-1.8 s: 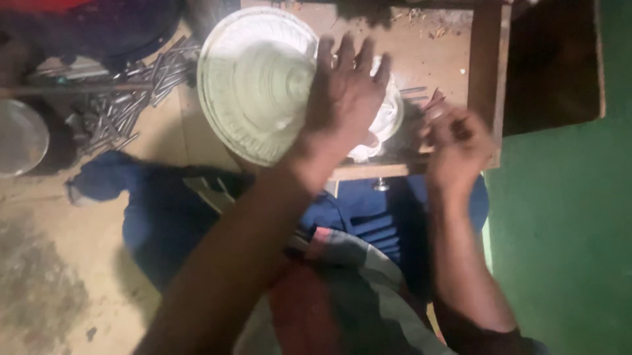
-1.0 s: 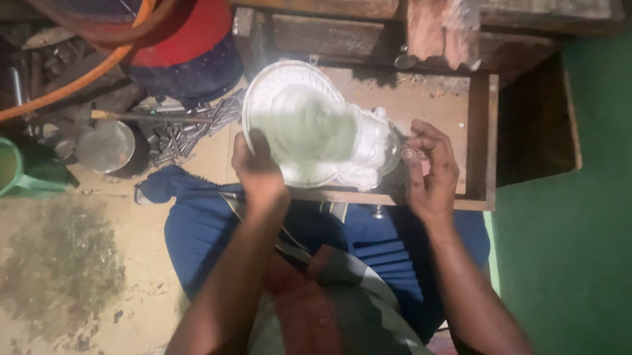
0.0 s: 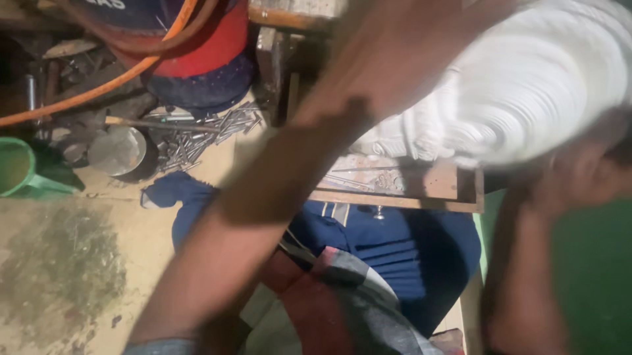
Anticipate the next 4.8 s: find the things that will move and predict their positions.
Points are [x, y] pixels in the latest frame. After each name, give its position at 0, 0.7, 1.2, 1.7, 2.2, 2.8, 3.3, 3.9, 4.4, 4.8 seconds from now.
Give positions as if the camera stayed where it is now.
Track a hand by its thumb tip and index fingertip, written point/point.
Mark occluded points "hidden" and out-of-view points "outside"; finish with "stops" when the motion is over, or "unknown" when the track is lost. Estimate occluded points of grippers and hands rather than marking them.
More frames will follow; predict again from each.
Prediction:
embossed silver deity face mask: [499, 94] [356, 159] [317, 152] [326, 144] [326, 138] [314, 130] [323, 122] [321, 122] stops
small reddish sandpaper piece: hidden hidden hidden [365, 165] [350, 166] [335, 153] [331, 153] [335, 152] [338, 152] hidden
left hand: [463, 20]/outside [272, 129]/[296, 128] [247, 140]/[258, 153] [271, 156]/[272, 146] [302, 149]/[291, 139] [330, 173]/[287, 131] [334, 176]/[319, 134] [342, 169]/[321, 135] [338, 166]/[310, 131] [341, 168]/[311, 133]
right hand: [547, 75]/[571, 58] [445, 151]/[445, 145] [390, 116]/[389, 115] [371, 170]/[370, 156] [355, 164]/[353, 156] [340, 153]/[335, 146] [346, 151]/[328, 145] [350, 147]/[336, 146] [352, 148]/[339, 145] [355, 146]/[344, 145]

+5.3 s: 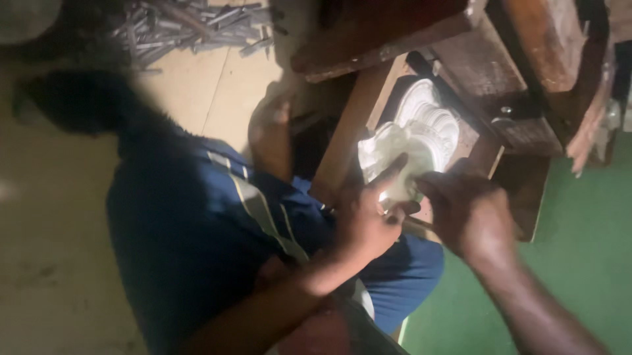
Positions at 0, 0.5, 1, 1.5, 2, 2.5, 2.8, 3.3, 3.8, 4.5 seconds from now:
embossed silver deity face mask: [413, 140] [416, 142] [423, 143] [425, 150] [423, 146] [415, 138] [418, 136] [421, 144] [415, 134] [421, 147]
left hand: [413, 207]/[408, 157] [410, 208]/[409, 156] [415, 215]/[412, 166] [414, 210]/[418, 158] [420, 209]/[420, 155] [412, 209]/[408, 158] [411, 210]/[410, 159] [402, 211]/[414, 157] [394, 208]/[407, 153] [419, 212]/[413, 158]

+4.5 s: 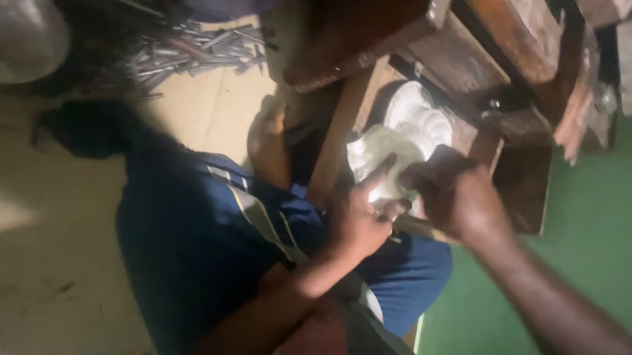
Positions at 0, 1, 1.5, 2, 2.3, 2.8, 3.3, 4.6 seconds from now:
embossed silver deity face mask: [403, 138] [407, 141] [411, 137] [404, 143] [403, 139] [402, 134] [397, 134] [408, 151]
left hand: [409, 200]/[396, 149] [406, 200]/[397, 151] [402, 202]/[392, 168] [395, 204]/[392, 157] [404, 203]/[392, 154] [389, 203]/[391, 148] [384, 203]/[387, 152] [381, 208]/[369, 160]
right hand: [426, 182]/[415, 175] [416, 189]/[407, 183] [420, 189]/[411, 182] [415, 188]/[406, 180] [417, 185]/[408, 176] [420, 187]/[411, 180] [419, 193]/[411, 185] [399, 206]/[407, 201]

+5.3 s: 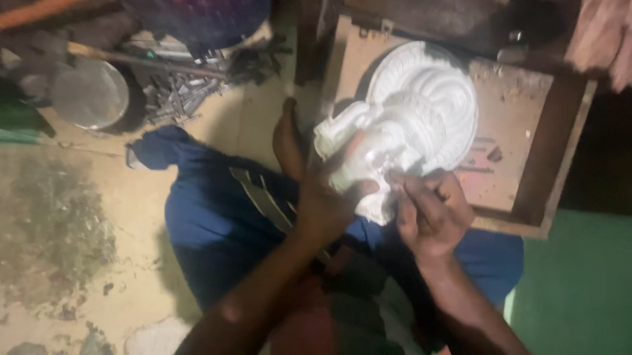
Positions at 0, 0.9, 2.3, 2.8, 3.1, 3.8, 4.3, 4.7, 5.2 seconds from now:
embossed silver deity face mask: [403, 128] [397, 111] [404, 115] [405, 109] [391, 102] [414, 134] [411, 138] [411, 128] [410, 131]
small reddish sandpaper piece: [391, 178] hidden [389, 160] hidden hidden hidden hidden [395, 172] [391, 171]
left hand: [378, 190]/[361, 141] [383, 176]/[357, 124] [378, 183]/[367, 130] [374, 180]/[367, 129] [367, 173]/[362, 124] [390, 181]/[343, 117] [372, 179]/[358, 132] [371, 176]/[357, 127] [378, 171]/[358, 122]
right hand: [403, 189]/[405, 177] [397, 176]/[405, 171] [404, 181]/[411, 170] [405, 170]/[396, 154] [391, 171]/[385, 147] [400, 187]/[408, 171] [400, 177]/[407, 171] [398, 169]/[404, 164] [396, 166]/[395, 155]

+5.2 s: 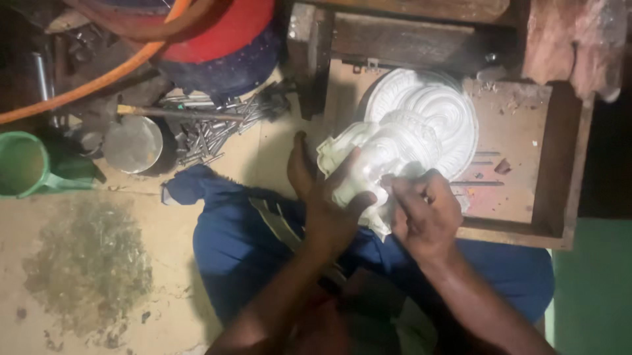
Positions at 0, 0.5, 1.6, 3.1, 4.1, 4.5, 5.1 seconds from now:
embossed silver deity face mask: [403, 144] [405, 139] [410, 153] [394, 115] [401, 130] [414, 146] [421, 158]
small reddish sandpaper piece: [387, 182] [384, 178] [392, 192] [381, 162] hidden hidden [401, 198]
left hand: [377, 185]/[352, 141] [374, 189]/[351, 146] [385, 200]/[360, 156] [372, 183]/[352, 138] [370, 193]/[350, 151] [379, 202]/[358, 165] [381, 204]/[326, 154]
right hand: [395, 178]/[387, 167] [387, 175]/[389, 170] [398, 192]/[406, 191] [392, 180]/[398, 180] [399, 182]/[402, 175] [406, 205]/[410, 204] [403, 195]/[402, 192]

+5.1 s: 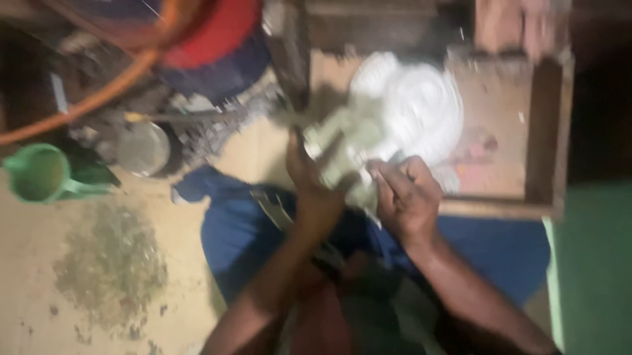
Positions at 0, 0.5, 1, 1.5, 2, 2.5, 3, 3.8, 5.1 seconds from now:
embossed silver deity face mask: [387, 128] [387, 128] [377, 115] [377, 114] [379, 124] [381, 119] [396, 125] [409, 165] [350, 147]
small reddish sandpaper piece: [371, 167] [369, 159] [364, 151] [365, 155] [365, 159] [409, 145] hidden hidden hidden
left hand: [355, 174]/[301, 133] [364, 171]/[340, 135] [357, 164]/[330, 129] [355, 166]/[334, 129] [361, 166]/[334, 129] [356, 164]/[333, 129] [349, 98]/[355, 73] [375, 160]/[358, 134] [389, 225]/[335, 172]
right hand: [374, 165]/[371, 161] [373, 158]/[374, 147] [371, 158]/[368, 150] [370, 159]/[370, 150] [369, 158]/[371, 149] [411, 139]/[413, 146] [449, 163]/[447, 161] [468, 165]/[464, 167] [395, 102]/[398, 100]

